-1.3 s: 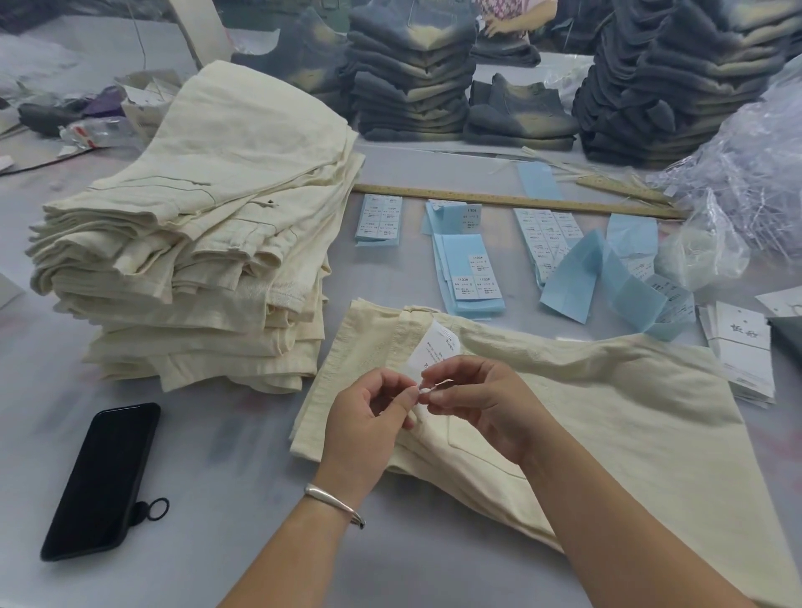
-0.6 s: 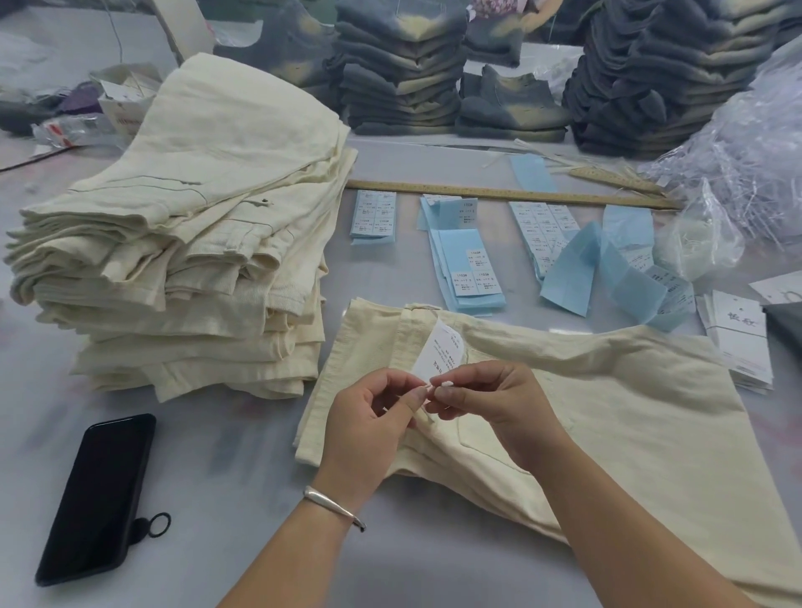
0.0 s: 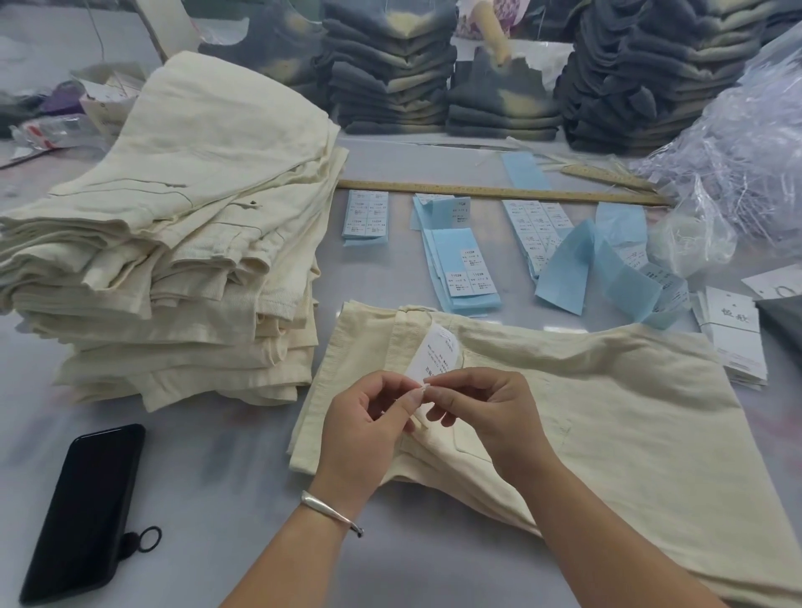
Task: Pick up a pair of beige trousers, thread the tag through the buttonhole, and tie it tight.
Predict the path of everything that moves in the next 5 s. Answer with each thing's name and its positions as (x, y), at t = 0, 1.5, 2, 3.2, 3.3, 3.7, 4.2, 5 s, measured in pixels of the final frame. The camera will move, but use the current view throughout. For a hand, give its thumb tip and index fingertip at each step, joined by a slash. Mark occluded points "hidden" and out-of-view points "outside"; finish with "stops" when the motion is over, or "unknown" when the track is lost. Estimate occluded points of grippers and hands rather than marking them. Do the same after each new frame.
left hand: (418, 391)/(422, 391) (421, 403)/(425, 409) (431, 391)/(432, 399) (425, 396)/(431, 399) (425, 396)/(429, 400) (425, 397)/(429, 399) (430, 397)/(433, 402) (431, 403)/(422, 410)
right hand: (427, 392)/(428, 386) (444, 384)/(441, 374) (434, 392)/(425, 386) (432, 393)/(428, 385) (432, 395)/(428, 386) (434, 395)/(430, 387) (435, 405)/(429, 396) (432, 410)/(428, 404)

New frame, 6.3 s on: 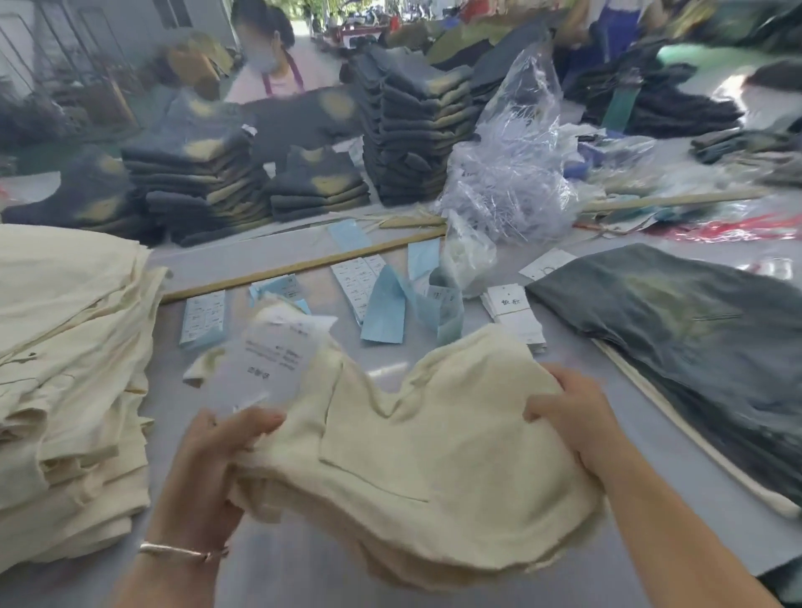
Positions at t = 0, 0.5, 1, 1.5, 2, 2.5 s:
beige trousers: (432, 458) (717, 287) (740, 358) (718, 343) (719, 340) (638, 299)
white hang tag: (266, 364) (580, 275) outside outside outside hidden
left hand: (284, 425)/(285, 429) (792, 292)/(708, 268) outside (686, 349)/(665, 353) (700, 391)/(697, 401) (466, 380)/(480, 381)
right hand: (527, 413)/(519, 386) (790, 174)/(768, 153) (727, 327)/(712, 292) (737, 363)/(724, 353) (762, 399)/(759, 380) (517, 389)/(519, 394)

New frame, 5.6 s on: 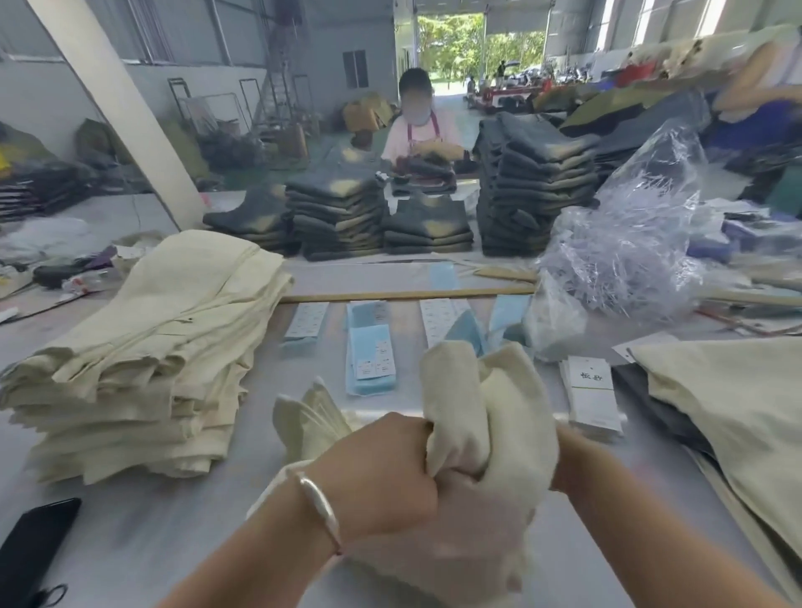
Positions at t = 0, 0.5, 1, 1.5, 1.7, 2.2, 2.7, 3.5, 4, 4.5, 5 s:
beige trousers: (457, 470) (430, 522) (441, 490) (472, 473) (501, 483) (444, 521) (453, 492) (417, 450) (430, 471) (375, 432) (385, 467)
left hand: (434, 464)/(430, 474) (445, 477)/(458, 472) (437, 479)/(447, 526) (447, 488)/(462, 492) (392, 430)/(414, 384) (314, 458)/(308, 446) (333, 459)/(318, 455) (307, 427)/(308, 432) (305, 447)/(308, 447) (338, 427)/(345, 424) (359, 492)/(368, 441)
right hand: (491, 424)/(488, 423) (453, 486)/(450, 395) (531, 468)/(513, 426) (573, 417)/(560, 373) (633, 409)/(607, 349) (465, 434)/(495, 381) (430, 511)/(421, 453) (394, 505)/(377, 435) (372, 502)/(392, 450) (327, 397)/(355, 430) (400, 398)/(398, 441)

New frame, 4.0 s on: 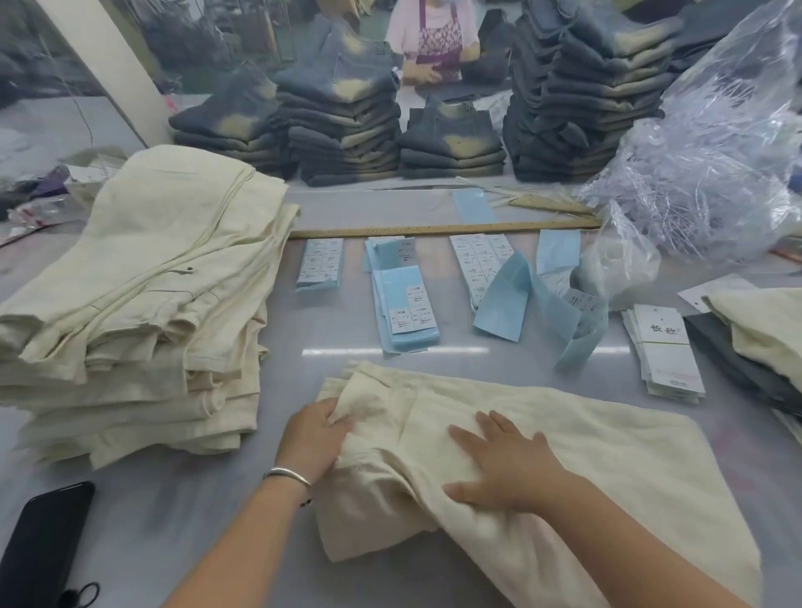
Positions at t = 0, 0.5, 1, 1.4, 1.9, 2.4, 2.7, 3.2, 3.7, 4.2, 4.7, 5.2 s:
beige trousers: (539, 470) (489, 436) (543, 512) (588, 515) (597, 541) (590, 545) (628, 583) (688, 601) outside outside (610, 523) (544, 468)
left hand: (353, 420)/(356, 420) (413, 414)/(419, 408) (454, 497)/(446, 427) (444, 453)/(437, 404) (408, 419)/(414, 412) (434, 471)/(439, 472) (465, 437)/(466, 434) (514, 438)/(501, 439) (518, 439)/(514, 458) (514, 436)/(497, 455) (383, 466)/(385, 456) (352, 387)/(374, 385)
right hand: (444, 486)/(452, 420) (400, 379)/(431, 415) (502, 384)/(492, 431) (514, 427)/(498, 420) (548, 432)/(518, 411) (574, 420)/(594, 393) (497, 468)/(485, 466) (502, 466)/(499, 490) (531, 496)/(505, 492) (524, 502)/(511, 513) (494, 451)/(509, 430) (339, 427)/(350, 345)

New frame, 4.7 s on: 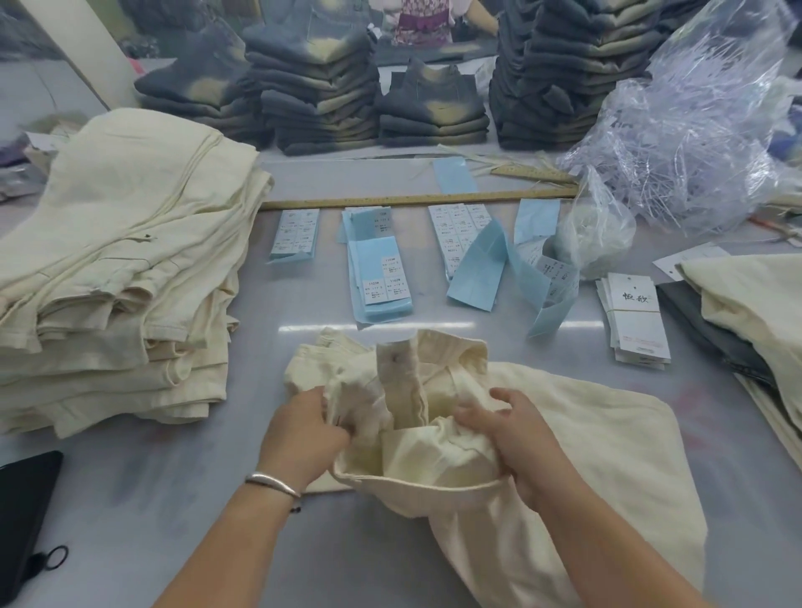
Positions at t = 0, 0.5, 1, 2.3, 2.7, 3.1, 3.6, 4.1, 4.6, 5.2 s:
beige trousers: (526, 470) (511, 435) (495, 449) (483, 461) stops
white hang tag: (638, 315) (638, 315) (638, 315) (648, 311) (663, 360) (625, 301) (465, 308) (430, 302) (470, 367) (456, 349)
left hand: (345, 430)/(346, 421) (302, 351)/(327, 349) (313, 372)/(305, 344) (650, 316)/(659, 331) (670, 362)/(651, 367) (616, 309)/(583, 328) (449, 230)/(443, 242) (450, 232)/(416, 237) (472, 270)/(466, 246) (426, 258)/(413, 265)
right hand: (452, 414)/(471, 395) (287, 389)/(297, 307) (499, 371)/(497, 363) (662, 342)/(673, 342) (666, 333)/(654, 337) (669, 264)/(655, 264) (467, 277)/(459, 254) (355, 326)/(470, 173) (434, 362)/(413, 256) (596, 279)/(557, 295)

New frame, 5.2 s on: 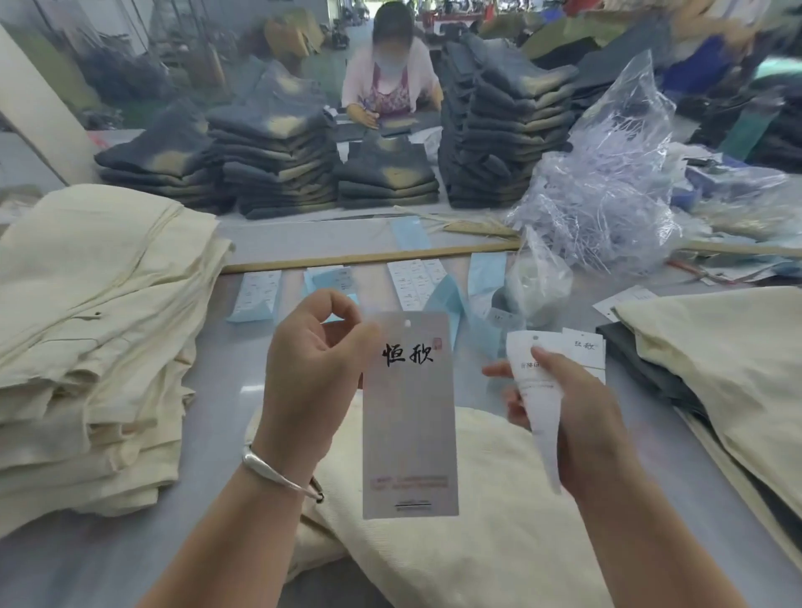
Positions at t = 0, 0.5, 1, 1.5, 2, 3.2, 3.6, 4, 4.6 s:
white hang tag: (410, 414) (480, 430) (492, 389) (452, 371) (353, 419) (479, 456) (513, 465) (521, 466) (368, 399)
white hang tag: (539, 395) (602, 377) (570, 353) (576, 360) stops
left hand: (372, 333)/(359, 341) (491, 379)/(488, 365) (493, 325)/(492, 330) (459, 318)/(450, 324) (369, 348)/(331, 343) (483, 356)/(453, 356) (510, 360)/(482, 366) (489, 366)/(487, 372) (301, 342)/(301, 374)
right hand: (530, 338)/(500, 353) (618, 373)/(620, 354) (568, 333)/(572, 315) (454, 335)/(452, 328) (336, 346)/(357, 356) (447, 386)/(465, 392) (474, 381)/(482, 389) (479, 384)/(496, 401) (365, 382)/(382, 386)

